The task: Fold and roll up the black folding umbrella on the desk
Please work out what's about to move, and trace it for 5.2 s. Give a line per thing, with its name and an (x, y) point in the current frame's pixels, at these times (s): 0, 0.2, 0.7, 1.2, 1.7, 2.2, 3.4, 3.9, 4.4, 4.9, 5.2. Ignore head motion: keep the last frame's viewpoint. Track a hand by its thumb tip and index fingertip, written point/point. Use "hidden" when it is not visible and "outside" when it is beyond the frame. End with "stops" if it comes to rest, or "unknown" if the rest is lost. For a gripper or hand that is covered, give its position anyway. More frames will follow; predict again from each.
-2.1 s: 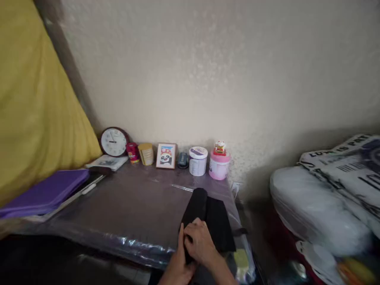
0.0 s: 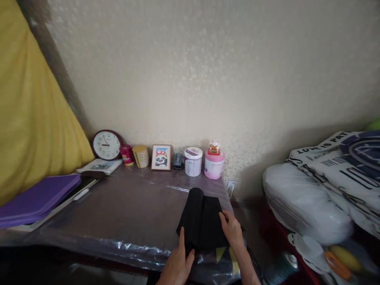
right hand: (222, 213)/(220, 212) (218, 219)/(218, 216) (219, 222)/(219, 216) (193, 207)/(195, 197) (182, 214)/(182, 205) (178, 218)/(179, 209) (192, 191)/(189, 188) (206, 198)/(204, 193) (222, 215)/(219, 213) (217, 215)/(215, 213) (207, 204)/(204, 203)

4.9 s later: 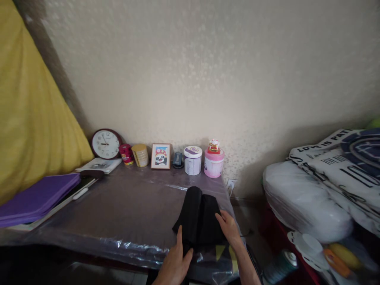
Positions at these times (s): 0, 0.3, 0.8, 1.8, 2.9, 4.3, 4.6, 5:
right hand: (216, 213)/(215, 212) (206, 203)/(204, 202) (187, 201)/(188, 195) (181, 212)/(177, 210) (188, 216)/(183, 211) (215, 209)/(211, 210) (208, 208)/(205, 207) (192, 198)/(193, 193)

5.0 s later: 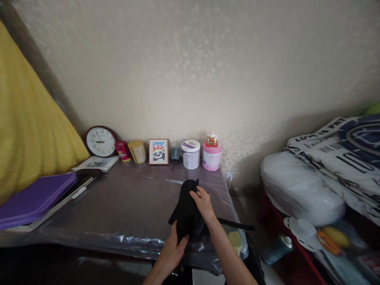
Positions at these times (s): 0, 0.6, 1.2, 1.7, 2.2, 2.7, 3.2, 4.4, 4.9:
right hand: (192, 192)/(193, 187) (182, 198)/(185, 192) (175, 204)/(175, 201) (183, 206)/(177, 206) (183, 196)/(179, 194) (216, 195)/(211, 192) (203, 198)/(201, 192) (210, 202)/(211, 205) (208, 196)/(207, 200)

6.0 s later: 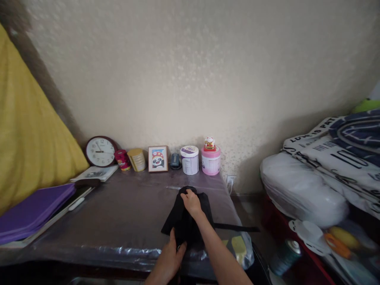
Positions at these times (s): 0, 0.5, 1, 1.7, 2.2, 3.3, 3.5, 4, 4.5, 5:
left hand: (185, 239)/(175, 226) (185, 241)/(174, 229) (185, 247)/(179, 220) (184, 248)/(174, 224) (183, 239)/(170, 225) (181, 237)/(171, 225) (181, 237)/(170, 225) (184, 241)/(170, 225) stops
right hand: (184, 194)/(184, 193) (180, 198)/(182, 197) (179, 203)/(178, 197) (185, 192)/(181, 191) (214, 201)/(210, 201) (206, 198)/(204, 205) (211, 200)/(208, 204) (209, 198)/(206, 201) (197, 190)/(194, 191) (181, 194)/(185, 189)

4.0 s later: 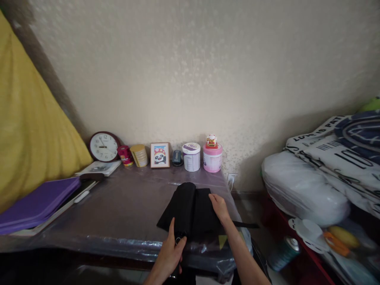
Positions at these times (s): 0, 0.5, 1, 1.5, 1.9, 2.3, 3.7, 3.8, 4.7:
black folding umbrella: (188, 212) (187, 214) (183, 217) (182, 218) (184, 212) (184, 215) (183, 213) (183, 212) (182, 211)
right hand: (210, 195)/(207, 197) (198, 187)/(195, 187) (183, 190)/(186, 185) (175, 201)/(177, 189) (179, 215)/(173, 215) (183, 195)/(179, 192) (210, 208)/(207, 207) (211, 204)/(207, 206) (200, 190)/(197, 193)

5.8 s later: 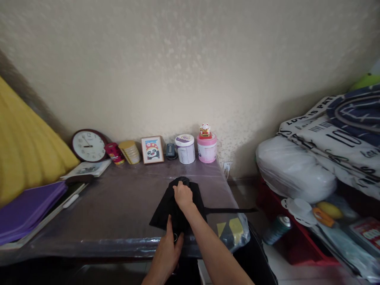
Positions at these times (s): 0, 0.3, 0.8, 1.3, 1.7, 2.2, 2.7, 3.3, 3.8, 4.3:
left hand: (181, 230)/(169, 216) (181, 230)/(164, 216) (182, 229)/(171, 214) (182, 229)/(171, 213) (182, 228)/(169, 215) (180, 227)/(168, 214) (182, 232)/(172, 213) (185, 237)/(177, 215) unknown
right hand: (174, 187)/(178, 186) (173, 191)/(176, 189) (174, 202)/(168, 202) (180, 185)/(176, 182) (199, 201)/(191, 191) (207, 207)/(201, 202) (187, 192)/(189, 186) (179, 192)/(189, 180) (180, 192)/(189, 180) (181, 192)/(192, 182)

